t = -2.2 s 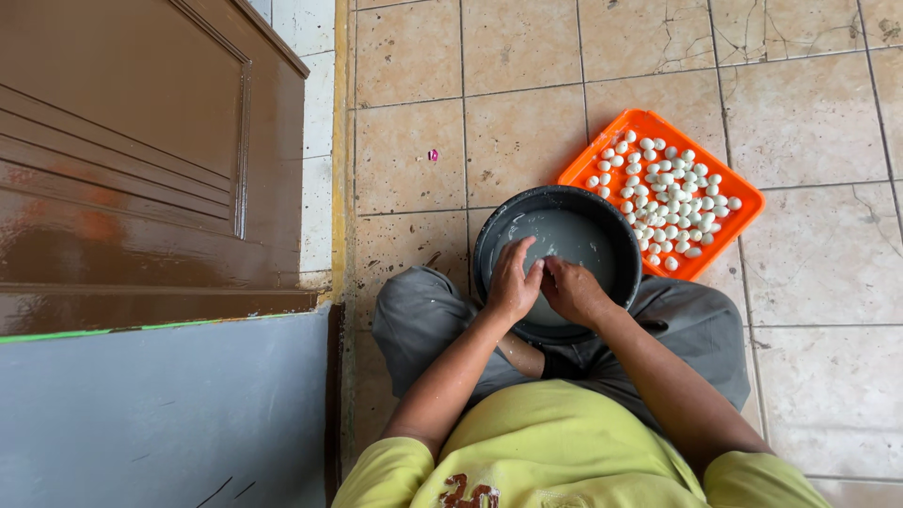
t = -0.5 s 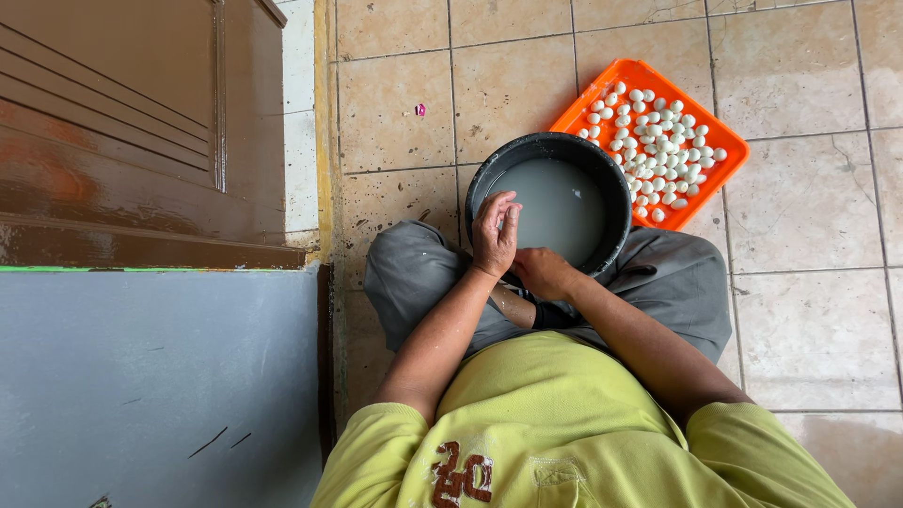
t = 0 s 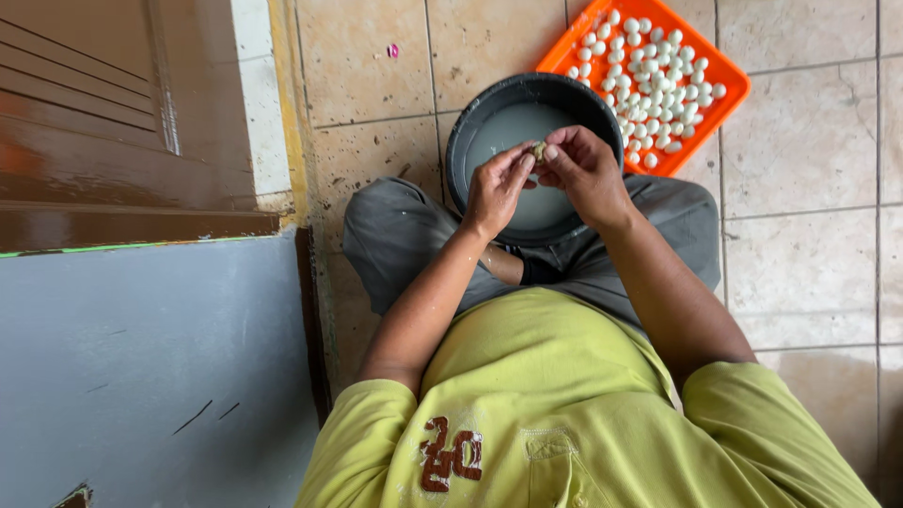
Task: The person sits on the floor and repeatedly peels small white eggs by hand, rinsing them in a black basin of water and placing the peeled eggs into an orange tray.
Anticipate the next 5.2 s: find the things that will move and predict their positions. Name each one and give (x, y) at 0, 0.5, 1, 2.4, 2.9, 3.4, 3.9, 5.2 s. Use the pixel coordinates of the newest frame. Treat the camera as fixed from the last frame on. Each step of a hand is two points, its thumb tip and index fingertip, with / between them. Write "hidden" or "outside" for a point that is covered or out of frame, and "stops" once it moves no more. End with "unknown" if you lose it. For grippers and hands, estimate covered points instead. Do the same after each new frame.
small quail egg: (538, 151) (542, 168) (544, 171) (543, 175) (534, 172) (535, 173) (536, 172) (521, 189)
left hand: (529, 157)/(534, 141) (536, 175)/(541, 154) (529, 173)/(542, 155) (531, 181)/(539, 164) (520, 176)/(528, 164) (530, 182)/(531, 166) (520, 177)/(533, 161) (508, 178)/(526, 173)
right hand: (551, 148)/(548, 139) (560, 168)/(560, 160) (561, 174)/(564, 171) (560, 168)/(556, 165) (557, 168)/(554, 163) (547, 172)/(553, 161) (556, 167)/(557, 163) (559, 167)/(557, 162)

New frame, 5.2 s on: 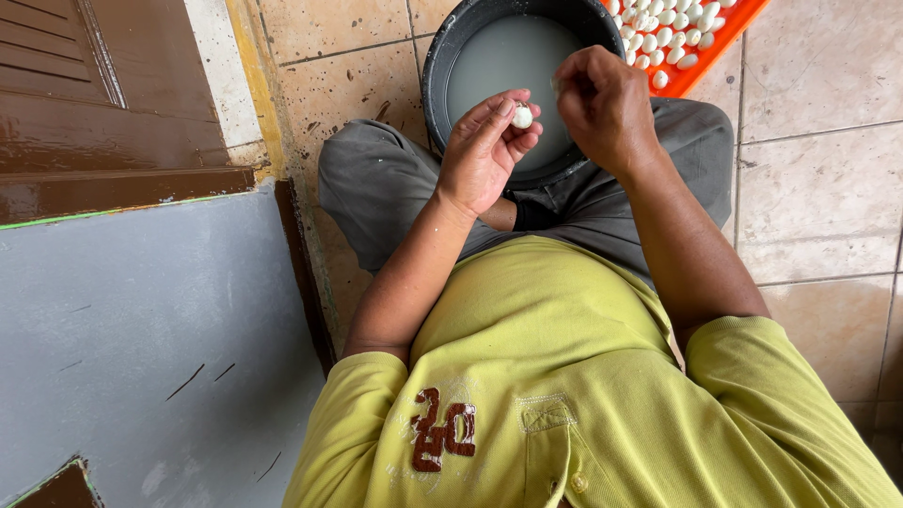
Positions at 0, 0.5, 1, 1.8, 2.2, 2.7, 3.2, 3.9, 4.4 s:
small quail egg: (521, 117) (523, 127) (524, 125) (535, 125) (523, 113) (531, 120) (529, 122) (533, 125) (539, 128)
left hand: (505, 105)/(526, 97) (517, 116)/(522, 115) (514, 116)/(525, 114) (516, 117)/(537, 110) (504, 111)/(516, 101) (514, 126)/(520, 112) (508, 122)/(522, 110) (512, 125)/(526, 113) (517, 125)/(533, 112)
right hand: (564, 87)/(562, 81) (534, 114)/(534, 104) (548, 116)/(543, 107) (552, 106)/(556, 99) (549, 111)/(549, 100) (548, 109)/(551, 99) (572, 100)/(555, 97) (546, 114)/(545, 109) (554, 108)/(551, 105)

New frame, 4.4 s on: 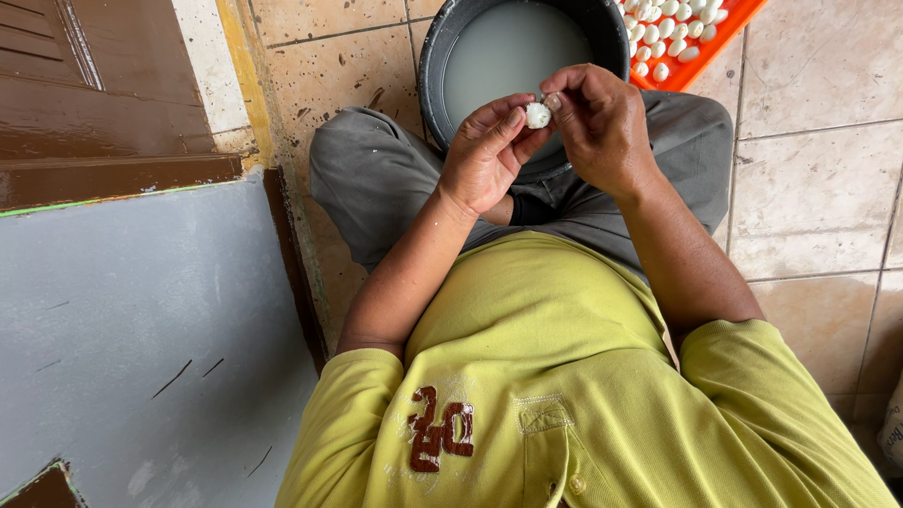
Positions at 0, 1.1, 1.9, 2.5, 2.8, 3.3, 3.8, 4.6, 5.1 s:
small quail egg: (536, 114) (529, 118) (525, 122) (517, 113) (519, 117) (523, 124) (533, 73) hidden hidden
left hand: (514, 111)/(530, 98) (534, 131)/(538, 92) (514, 119)/(532, 104) (506, 113)/(519, 96) (509, 117)/(518, 99) (512, 124)/(527, 93) (552, 69)/(548, 53) (478, 56)/(475, 51) (461, 115)/(460, 108)
right hand: (553, 93)/(550, 90) (541, 114)/(552, 100) (555, 104)/(558, 97) (524, 121)/(526, 106) (533, 114)/(534, 112) (552, 94)/(556, 89) (558, 126)/(545, 113) (465, 108)/(467, 85) (478, 116)/(483, 116)

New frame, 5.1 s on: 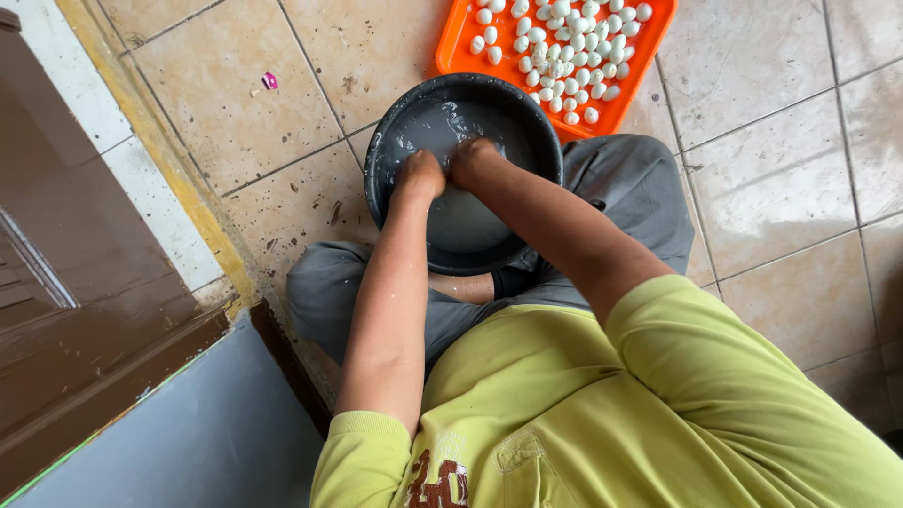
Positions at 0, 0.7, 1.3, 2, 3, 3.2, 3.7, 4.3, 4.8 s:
left hand: (430, 172)/(427, 165) (445, 207)/(444, 204) (446, 205)/(448, 200) (448, 188)/(453, 177) (423, 198)/(417, 173) (419, 194)/(412, 174) (403, 208)/(398, 199) (394, 198)/(387, 182) (470, 196)/(460, 174)
right hand: (446, 170)/(451, 167) (524, 54)/(507, 47) (514, 67)/(515, 47) (521, 106)/(514, 89) (479, 213)/(464, 202) (450, 235)/(436, 226) (456, 226)/(452, 208) (447, 232)/(439, 223) (483, 191)/(469, 191)

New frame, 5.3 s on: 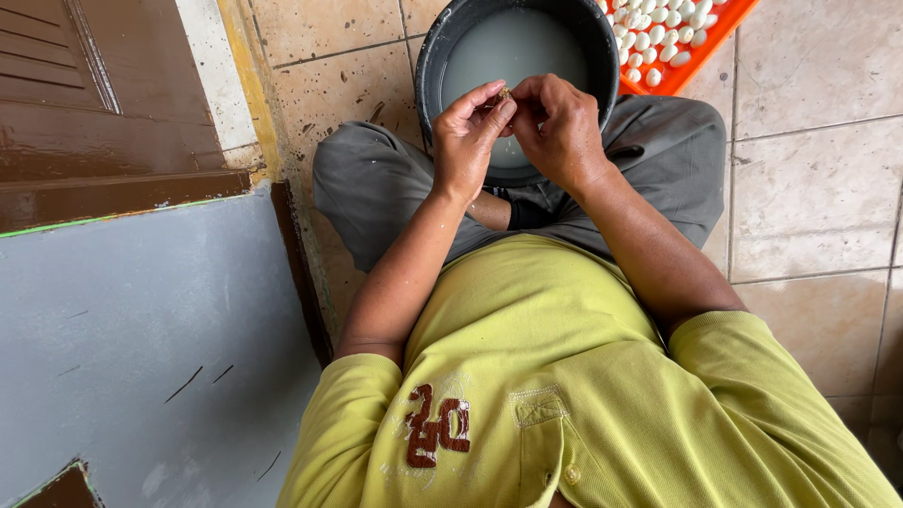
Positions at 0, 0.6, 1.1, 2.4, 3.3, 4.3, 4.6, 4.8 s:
small quail egg: (504, 96) (518, 95) (527, 104) (540, 109) (542, 106) (543, 110) (549, 111) (555, 114)
left hand: (509, 107)/(505, 83) (508, 102)/(516, 81) (508, 107)/(527, 86) (526, 110)/(538, 97) (526, 107)/(542, 94) (529, 113)/(547, 93) (535, 114)/(554, 93) (537, 118)/(554, 93)
right hand: (514, 102)/(522, 99) (533, 105)/(532, 92) (545, 98)/(547, 92) (557, 103)/(559, 91) (557, 99)/(558, 90) (557, 105)/(557, 95) (564, 103)/(565, 93) (569, 105)/(572, 93)

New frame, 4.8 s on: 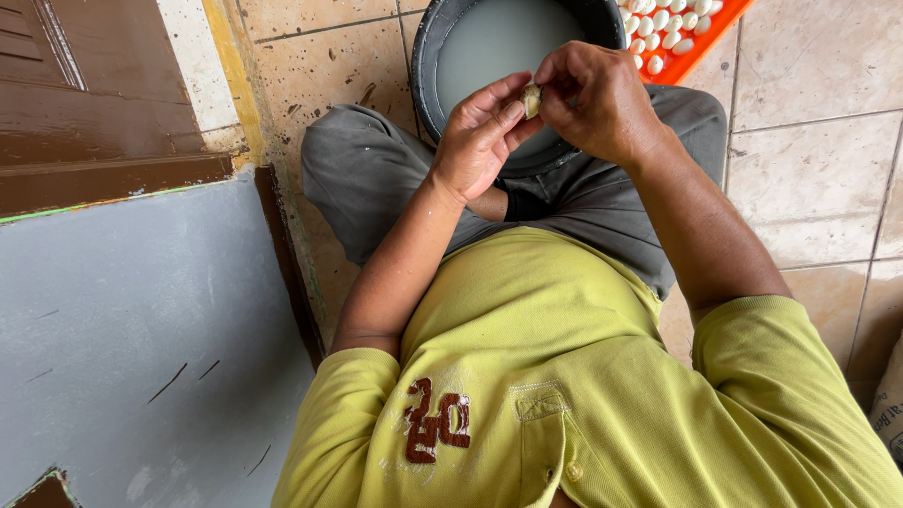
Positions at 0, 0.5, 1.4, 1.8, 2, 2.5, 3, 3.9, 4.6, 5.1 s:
left hand: (512, 104)/(530, 77) (510, 92)/(526, 83) (509, 100)/(517, 86) (510, 99)/(527, 88) (509, 98)/(530, 81) (526, 111)/(520, 68) (531, 111)/(524, 80) (536, 115)/(528, 88) (526, 117)/(533, 81) (522, 111)/(542, 89)
right hand: (546, 91)/(548, 78) (531, 105)/(544, 103) (528, 96)/(524, 87) (541, 88)/(540, 82) (545, 86)/(546, 80) (559, 90)/(556, 75) (534, 95)/(534, 89) (544, 99)/(549, 86) (554, 105)/(558, 90) (587, 81)/(574, 70)

